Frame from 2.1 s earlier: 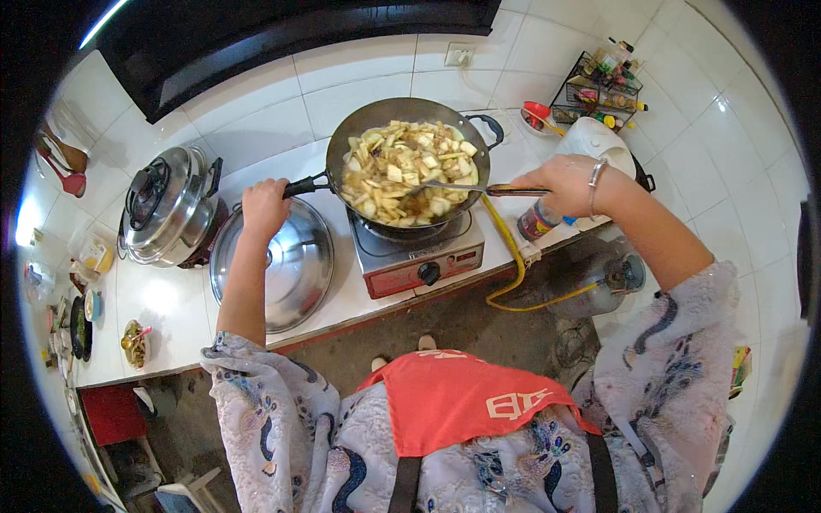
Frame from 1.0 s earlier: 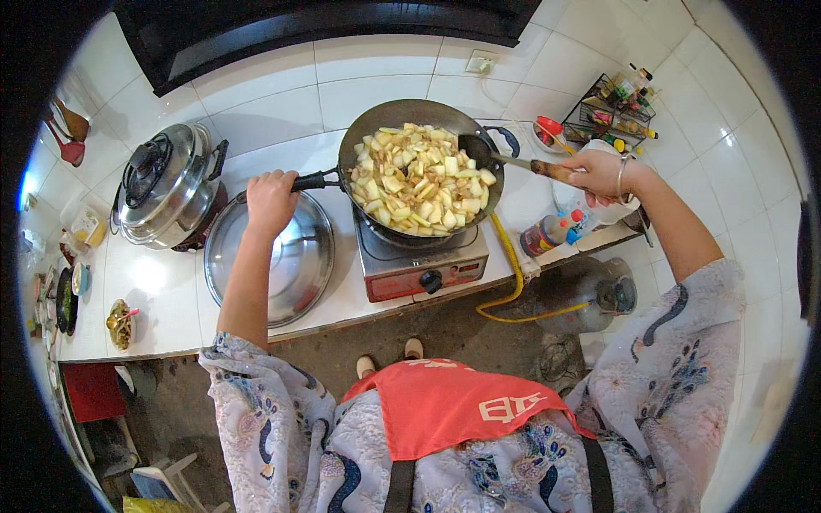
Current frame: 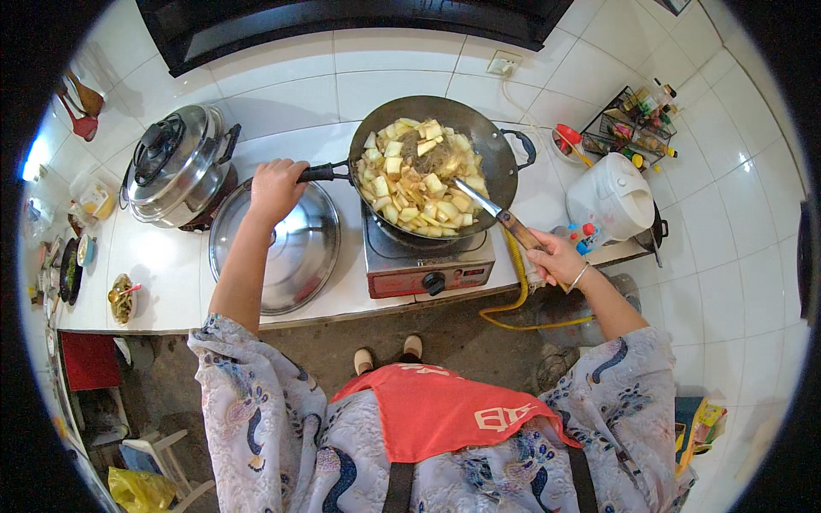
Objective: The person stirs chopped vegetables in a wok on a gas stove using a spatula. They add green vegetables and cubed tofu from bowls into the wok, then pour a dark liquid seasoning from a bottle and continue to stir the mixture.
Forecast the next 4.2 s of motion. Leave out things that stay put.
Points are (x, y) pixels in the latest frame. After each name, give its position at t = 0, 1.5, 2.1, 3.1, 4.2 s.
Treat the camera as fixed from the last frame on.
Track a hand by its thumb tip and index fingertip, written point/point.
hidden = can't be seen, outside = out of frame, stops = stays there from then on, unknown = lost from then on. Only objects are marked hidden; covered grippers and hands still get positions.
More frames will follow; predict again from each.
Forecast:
metal spatula with wooden handle: (493, 209) (483, 195) (503, 182) (430, 163) (511, 180)
right hand: (527, 253)/(522, 230) (555, 244)/(520, 211) (587, 218)/(556, 193) (520, 162)/(474, 160) (587, 223)/(557, 193)

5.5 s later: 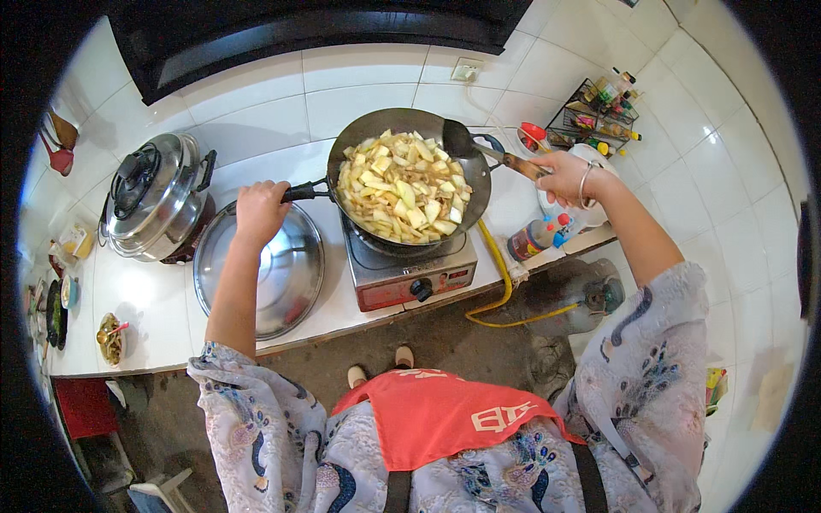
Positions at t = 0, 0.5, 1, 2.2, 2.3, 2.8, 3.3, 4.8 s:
metal spatula with wooden handle: (500, 156) (418, 176) (534, 230) (515, 199) (501, 210) (453, 210) (513, 166) (447, 238)
right hand: (542, 186)/(526, 165) (503, 187)/(450, 185) (624, 246)/(583, 233) (557, 218)/(542, 214) (537, 227)/(523, 225) (500, 260)/(487, 225) (557, 200)/(543, 180) (514, 269)/(489, 254)

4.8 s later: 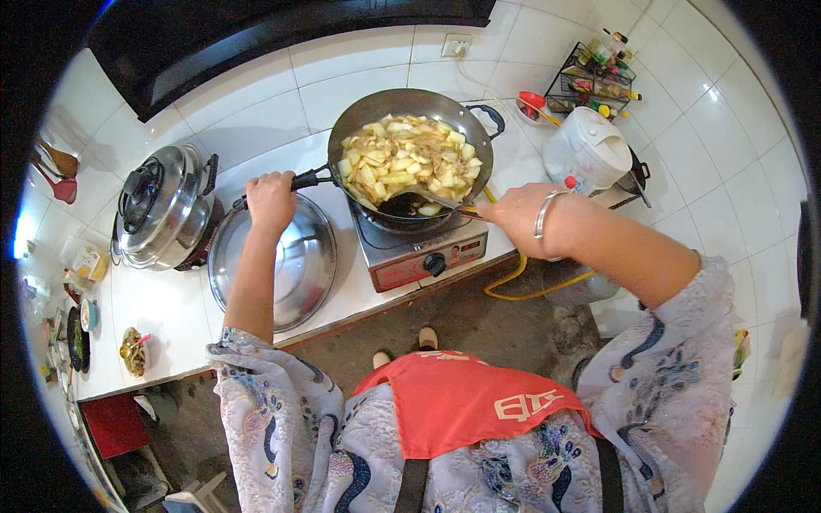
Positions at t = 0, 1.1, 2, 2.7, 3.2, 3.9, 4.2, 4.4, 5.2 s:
metal spatula with wooden handle: (452, 205) (514, 117) (491, 178) (473, 162) (503, 97) (463, 145) (481, 178) (497, 173) (488, 103)
right hand: (522, 229)/(496, 217) (557, 118)/(549, 123) (580, 195)/(551, 179) (539, 177)/(516, 167) (567, 105)/(548, 100) (530, 162)/(507, 143) (568, 199)/(544, 180) (592, 196)/(565, 175) (544, 123)/(527, 111)

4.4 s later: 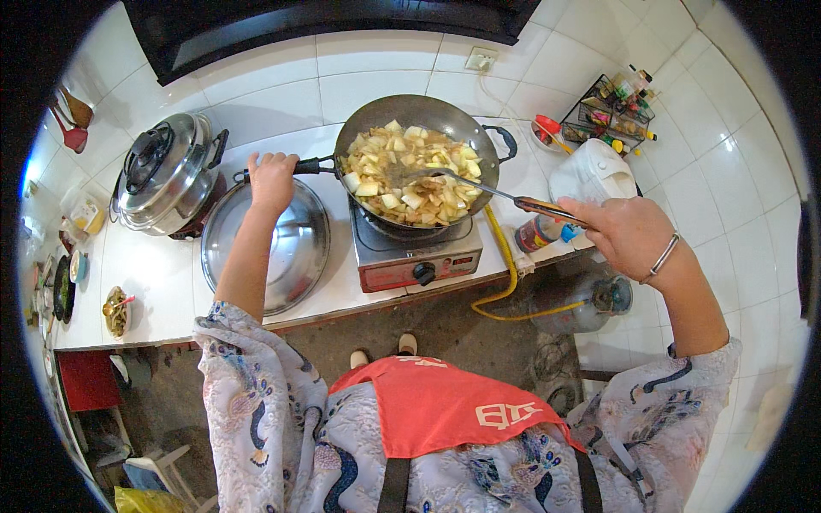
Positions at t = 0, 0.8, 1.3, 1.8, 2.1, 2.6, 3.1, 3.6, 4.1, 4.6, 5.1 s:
metal spatula with wooden handle: (500, 194) (504, 122) (429, 130) (531, 182) (516, 206) (509, 143) (522, 170) (495, 141) (464, 190) (472, 212) (529, 193)
right hand: (591, 230)/(567, 206) (556, 150)/(541, 136) (507, 122)/(460, 122) (628, 193)/(594, 185) (592, 219)/(568, 212) (575, 161)/(554, 151) (586, 195)/(564, 176) (545, 150)/(540, 153) (506, 207)/(495, 214) (511, 244)/(496, 239) (588, 225)/(577, 212)

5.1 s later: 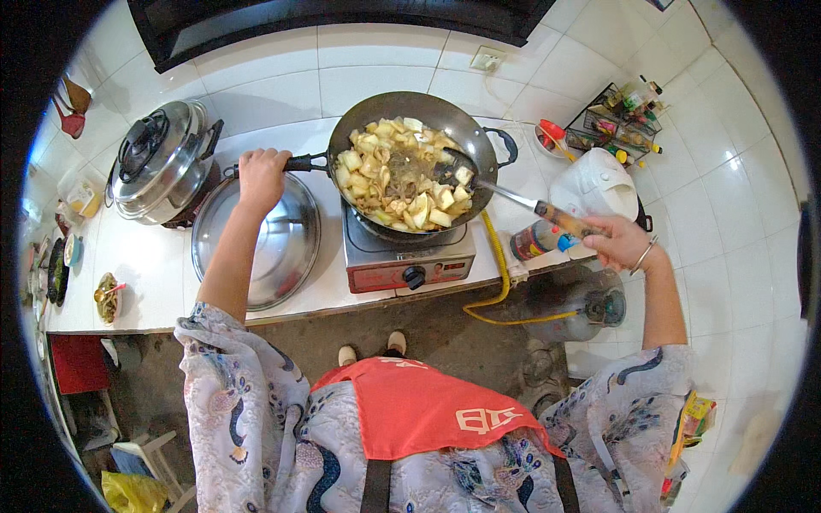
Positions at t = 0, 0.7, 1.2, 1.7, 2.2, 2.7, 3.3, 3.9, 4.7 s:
metal spatula with wooden handle: (526, 203) (468, 214) (470, 219) (476, 201) (488, 185) (493, 189) (472, 192) (440, 184) (466, 188)
right hand: (584, 241)/(574, 226) (514, 236)/(505, 241) (509, 261)/(492, 255) (508, 248)/(498, 238) (534, 237)/(522, 206) (567, 240)/(541, 212) (531, 232)/(509, 207) (478, 249)/(472, 218) (542, 231)/(517, 206)

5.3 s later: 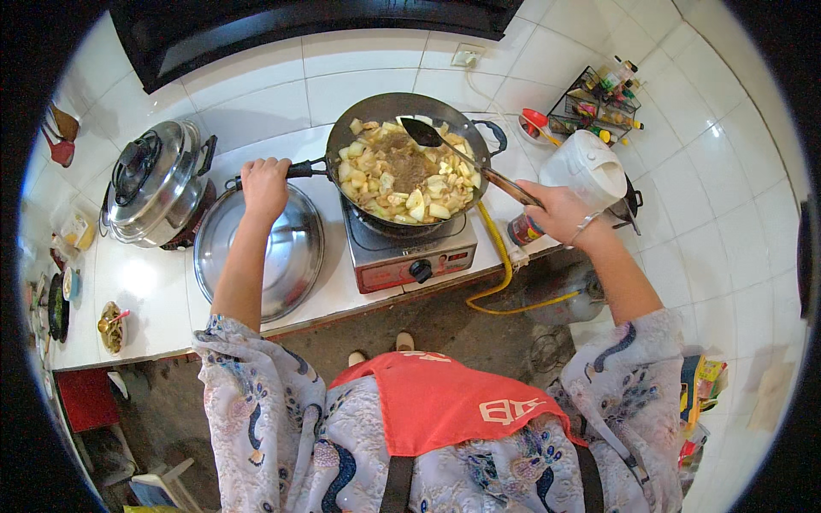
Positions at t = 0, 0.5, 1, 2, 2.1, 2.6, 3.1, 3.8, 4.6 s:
metal spatula with wooden handle: (477, 167) (454, 191) (471, 204) (446, 117) (427, 126) (493, 183) (477, 207) (450, 160) (519, 136)
right hand: (531, 209)/(519, 183) (497, 215)/(485, 215) (515, 248)/(498, 237) (506, 139)/(486, 121) (497, 139)/(465, 122) (582, 193)/(554, 188) (551, 223)/(534, 212) (528, 174)/(503, 163) (581, 145)/(561, 137)

